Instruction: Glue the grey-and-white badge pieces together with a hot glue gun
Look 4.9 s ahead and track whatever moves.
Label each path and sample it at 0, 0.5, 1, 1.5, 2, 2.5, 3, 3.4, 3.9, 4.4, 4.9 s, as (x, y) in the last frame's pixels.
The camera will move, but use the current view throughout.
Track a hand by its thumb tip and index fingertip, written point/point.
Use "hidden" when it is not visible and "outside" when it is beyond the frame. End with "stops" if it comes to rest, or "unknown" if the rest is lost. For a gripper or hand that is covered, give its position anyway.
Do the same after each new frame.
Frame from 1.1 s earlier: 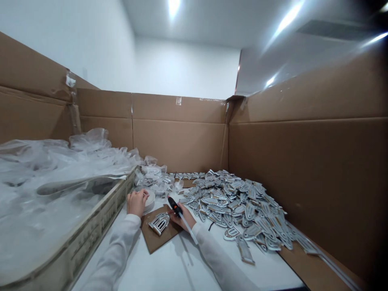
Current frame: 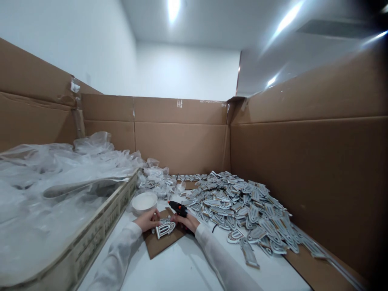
black hot glue gun: (179, 209) (180, 208) (185, 204) (181, 209) (181, 209) (181, 209) (187, 205) (192, 201) (182, 208) stops
grey-and-white arched badge: (164, 223) (167, 219) (165, 215) (165, 213) (165, 212) (165, 211) (165, 207) (167, 212) (167, 215) stops
left hand: (163, 225)/(159, 220) (167, 222)/(161, 221) (166, 206)/(161, 207) (169, 209)/(164, 208) (169, 210)/(164, 208) (170, 210)/(164, 208) (168, 208)/(163, 209) (169, 208)/(165, 211) stops
right hand: (173, 217)/(171, 221) (175, 215)/(173, 218) (181, 203)/(181, 216) (176, 210)/(179, 220) (177, 209)/(180, 221) (176, 209)/(179, 221) (183, 203)/(185, 217) (189, 198)/(186, 211) (179, 205)/(180, 219) stops

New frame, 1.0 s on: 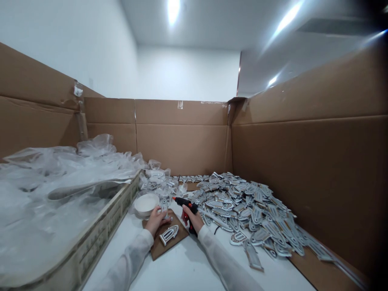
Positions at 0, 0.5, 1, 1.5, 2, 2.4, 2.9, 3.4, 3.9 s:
grey-and-white arched badge: (167, 217) (167, 214) (167, 213) (167, 212) (167, 208) (169, 213) (169, 216) stops
right hand: (183, 204)/(183, 217) (178, 211)/(181, 221) (178, 210)/(182, 222) (178, 210)/(181, 222) (185, 204)/(187, 218) (191, 199)/(188, 212) (181, 206)/(182, 220) stops

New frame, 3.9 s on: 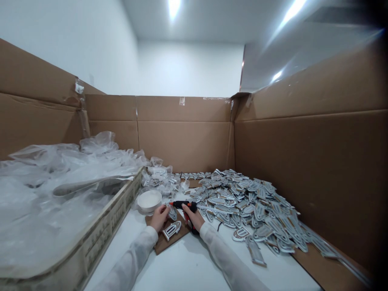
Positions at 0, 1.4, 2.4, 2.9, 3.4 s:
black hot glue gun: (187, 206) (187, 202) (226, 200) (223, 195) hidden
grey-and-white arched badge: (172, 213) (173, 205) hidden hidden hidden
grey-and-white arched badge: (172, 230) (172, 230) (174, 219) (168, 221) (168, 221)
left hand: (173, 206)/(170, 210) (173, 205)/(168, 203) (173, 213)/(179, 212) (160, 202)/(163, 199) (157, 202)/(161, 198)
right hand: (183, 203)/(186, 217) (180, 210)/(181, 211) (216, 194)/(219, 198) (214, 193)/(214, 197) unknown

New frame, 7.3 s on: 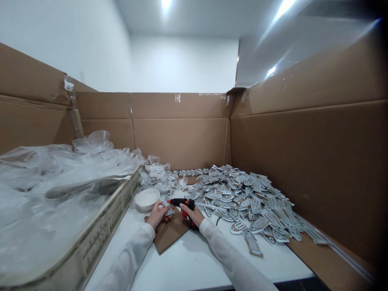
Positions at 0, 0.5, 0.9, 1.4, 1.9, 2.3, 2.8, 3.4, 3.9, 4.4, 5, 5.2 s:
black hot glue gun: (184, 204) (185, 204) (185, 204) (185, 203) (200, 196) (193, 196) (185, 204) (185, 204) (185, 204) (199, 193) (185, 200) (184, 200)
right hand: (180, 204)/(182, 214) (181, 204)/(180, 207) (180, 204)/(183, 214) (181, 204)/(184, 214) (195, 192)/(193, 203) (189, 194)/(188, 206) (182, 202)/(184, 214) (181, 203)/(184, 213) (180, 203)/(185, 215) (194, 192)/(196, 198) (177, 209)/(177, 208) (177, 210)/(178, 207)

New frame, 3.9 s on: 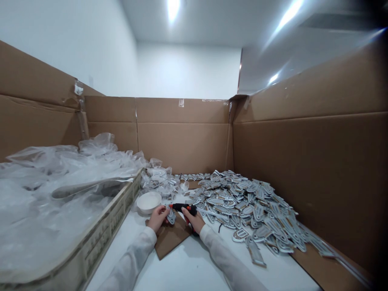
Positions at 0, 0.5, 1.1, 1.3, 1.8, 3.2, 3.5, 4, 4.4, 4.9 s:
black hot glue gun: (187, 209) (202, 198) (187, 205) (186, 204) (200, 197) (208, 197) (204, 197) (205, 197) stops
grey-and-white arched badge: (171, 217) (171, 215) (172, 209) (173, 209) hidden hidden hidden hidden hidden hidden
clear plastic bag: hidden hidden hidden hidden hidden (180, 199) (183, 201) (190, 214) (182, 203) (178, 200)
stack of grey-and-white badges: hidden hidden hidden hidden hidden hidden (183, 207) (189, 218) (184, 216) (176, 212)
left hand: (173, 208)/(169, 211) (173, 209)/(169, 211) (171, 207)/(168, 205) (172, 208)/(168, 204) (172, 205)/(170, 201) (176, 199)/(177, 198) (178, 190)/(182, 190) (191, 221)/(195, 212) (185, 201)/(186, 202) (172, 190)/(175, 191)
right hand: (182, 207)/(187, 220) (196, 196)/(198, 203) (179, 213)/(179, 212) (179, 214)/(180, 211) (191, 200)/(193, 202) (204, 199)/(206, 195) (200, 200)/(202, 196) unknown

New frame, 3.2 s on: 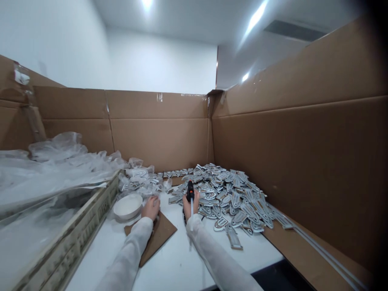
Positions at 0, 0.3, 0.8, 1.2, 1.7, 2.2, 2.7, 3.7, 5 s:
clear plastic bag: (162, 199) (165, 200) (173, 213) (163, 203) (158, 201) (161, 204) (171, 231) (175, 217) (26, 219)
stack of grey-and-white badges: hidden (165, 207) (171, 217) (164, 217) (154, 215) (160, 212) (169, 217) (168, 211) (153, 214)
left hand: (158, 199)/(159, 198) (159, 190)/(163, 189) (174, 220)/(177, 210) (166, 201)/(168, 201) (151, 191)/(155, 191) (150, 190)/(151, 198) (179, 220)/(178, 209) (171, 220)/(169, 207) (57, 207)/(62, 205)

